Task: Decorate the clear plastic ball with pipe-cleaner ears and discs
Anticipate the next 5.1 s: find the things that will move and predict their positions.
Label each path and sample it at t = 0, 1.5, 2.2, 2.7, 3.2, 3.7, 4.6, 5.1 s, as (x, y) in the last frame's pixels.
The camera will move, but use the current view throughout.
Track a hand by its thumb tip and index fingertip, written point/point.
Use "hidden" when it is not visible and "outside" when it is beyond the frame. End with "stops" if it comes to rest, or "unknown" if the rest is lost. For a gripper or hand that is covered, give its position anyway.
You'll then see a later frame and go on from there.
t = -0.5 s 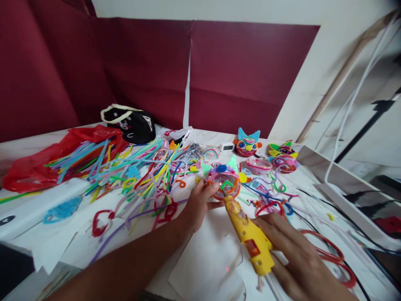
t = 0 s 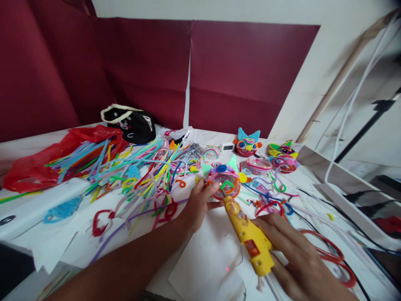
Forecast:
yellow hot glue gun: (251, 237) (253, 237) (250, 241) (248, 244) (246, 250) (248, 271) (250, 273) (250, 273)
right hand: (269, 249)/(254, 226) (272, 249)/(257, 225) (267, 252)/(252, 227) (264, 251)/(250, 228) (265, 252)/(251, 236) (271, 282)/(244, 258) (250, 207)/(227, 189) (247, 206)/(226, 189)

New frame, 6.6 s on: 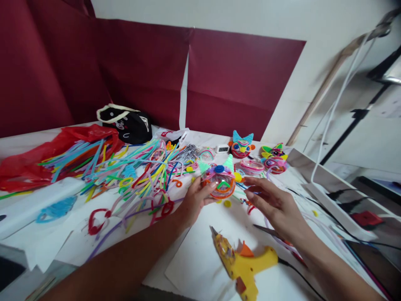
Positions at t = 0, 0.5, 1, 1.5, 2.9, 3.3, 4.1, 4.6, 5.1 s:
clear plastic ball with green ears: (219, 181) (221, 182) (222, 182) (221, 182) (225, 184) (226, 187) (228, 188) stops
left hand: (216, 182)/(216, 176) (224, 188)/(216, 176) (224, 188)/(215, 175) (223, 189)/(214, 174) (222, 192)/(218, 179) (226, 199)/(219, 179) stops
right hand: (246, 193)/(242, 181) (233, 190)/(239, 179) (226, 190)/(239, 177) (224, 191)/(239, 176) (255, 189)/(250, 186) (256, 193)/(253, 197) (261, 189)/(260, 203) (254, 194)/(251, 200) (254, 194)/(251, 199)

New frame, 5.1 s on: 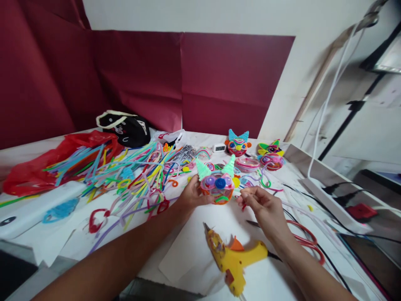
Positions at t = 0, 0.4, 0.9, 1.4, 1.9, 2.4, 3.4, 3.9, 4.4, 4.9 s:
clear plastic ball with green ears: (218, 186) (217, 188) (217, 187) (218, 186) (219, 186) (225, 183) (256, 174) (251, 175) (235, 175) (218, 172)
left hand: (215, 198)/(211, 175) (215, 200)/(211, 175) (215, 199)/(209, 177) (216, 197)/(209, 175) (216, 197)/(211, 177) (223, 192)/(217, 177) (214, 193)/(211, 193) (214, 202)/(210, 191) (237, 197)/(228, 170) (219, 191)/(214, 167)
right hand: (241, 191)/(241, 196) (244, 191)/(245, 203) (238, 200)/(240, 200) (225, 205)/(231, 190) (223, 206)/(224, 191) (230, 200)/(230, 186) (264, 187)/(259, 184) (263, 190)/(256, 184) (244, 193)/(241, 168) (228, 190)/(223, 173)

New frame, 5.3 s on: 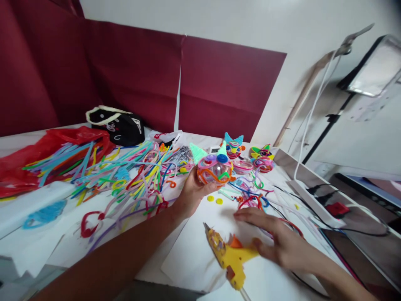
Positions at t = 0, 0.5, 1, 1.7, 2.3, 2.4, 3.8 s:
yellow hot glue gun: (232, 257) (229, 257) (245, 242) (220, 219) stops
left hand: (218, 184)/(210, 166) (217, 184)/(204, 168) (216, 186)/(197, 159) stops
right hand: (255, 242)/(234, 219) (245, 252)/(223, 244) (257, 261)/(244, 225) (229, 229)/(222, 215) (229, 231)/(223, 220) (227, 231)/(224, 222) (228, 230)/(226, 223)

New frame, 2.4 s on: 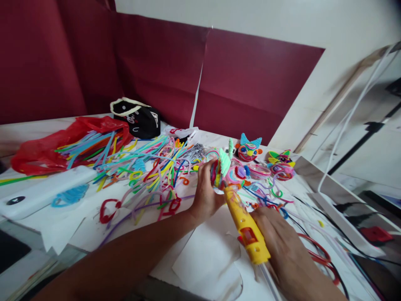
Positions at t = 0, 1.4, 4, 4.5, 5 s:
yellow hot glue gun: (247, 227) (249, 226) (249, 229) (254, 246) (248, 275)
right hand: (254, 243)/(247, 231) (258, 243)/(251, 233) (256, 243)/(251, 236) (260, 255)/(253, 231) (258, 289)/(247, 268)

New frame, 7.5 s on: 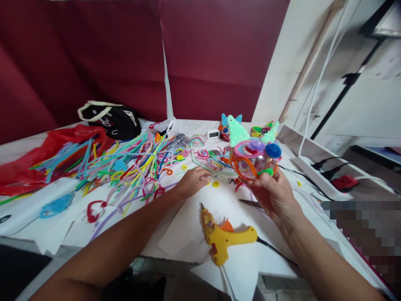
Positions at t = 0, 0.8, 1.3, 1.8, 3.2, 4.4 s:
yellow pipe-cleaner disc: (180, 157) (179, 154) (179, 152) (219, 147) (229, 156) (229, 155)
left hand: (208, 180)/(213, 178) (183, 155)/(180, 152) (183, 149)/(181, 149) (221, 150)/(220, 146) (231, 158)/(226, 156) (233, 159)/(227, 154)
right hand: (258, 174)/(258, 154) (264, 175)/(260, 156) (261, 178)/(258, 158) (271, 177)/(263, 159) (265, 185)/(257, 156) (262, 188)/(258, 163)

